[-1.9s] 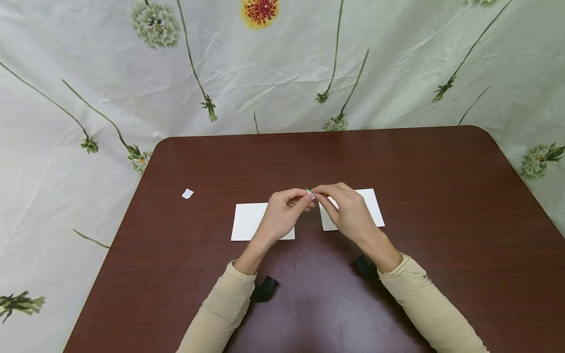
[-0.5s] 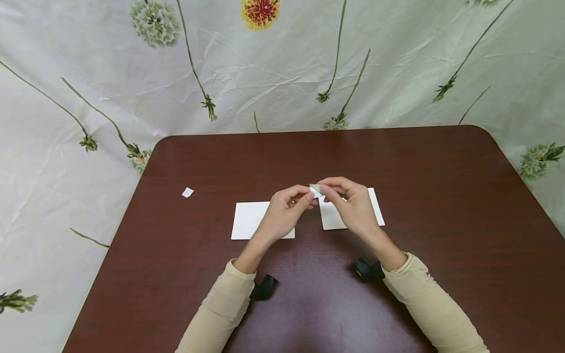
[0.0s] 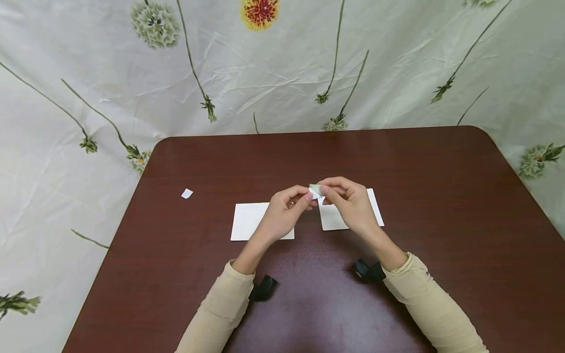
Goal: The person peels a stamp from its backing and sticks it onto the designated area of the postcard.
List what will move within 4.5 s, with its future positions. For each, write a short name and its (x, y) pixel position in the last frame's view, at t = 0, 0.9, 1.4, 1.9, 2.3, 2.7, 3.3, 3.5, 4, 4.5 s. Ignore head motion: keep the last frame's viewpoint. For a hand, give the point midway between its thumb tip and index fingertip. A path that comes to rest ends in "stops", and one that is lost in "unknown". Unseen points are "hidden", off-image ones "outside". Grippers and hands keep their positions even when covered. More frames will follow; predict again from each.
green postage stamp: (315, 188) (318, 187) (326, 179) (322, 182) (321, 182) stops
small white stamp backing paper: (314, 194) (311, 194) (306, 188) (272, 175) (244, 174) (216, 181) (208, 185) (207, 186) (212, 193) hidden
left hand: (303, 196) (299, 196) (293, 194) (260, 181) (234, 180) (207, 186) (198, 190) (197, 190) (198, 188) (213, 171)
right hand: (309, 187) (311, 185) (319, 178) (315, 180) stops

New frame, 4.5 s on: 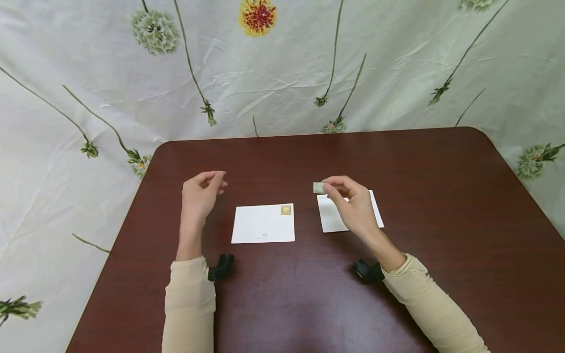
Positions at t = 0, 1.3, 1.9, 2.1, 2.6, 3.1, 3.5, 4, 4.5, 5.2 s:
green postage stamp: (319, 188) (312, 193) (310, 194) (310, 194) (310, 197) (309, 199) (311, 202) (319, 196) (359, 184) (371, 190)
left hand: (213, 174) (300, 200) (294, 197) (295, 197) (295, 198) (296, 201) (299, 206) (300, 200) (321, 219) (325, 241)
right hand: (312, 185) (306, 194) (298, 202) (304, 192) (299, 198) (298, 201) (302, 197) (312, 195) (349, 185) (361, 190)

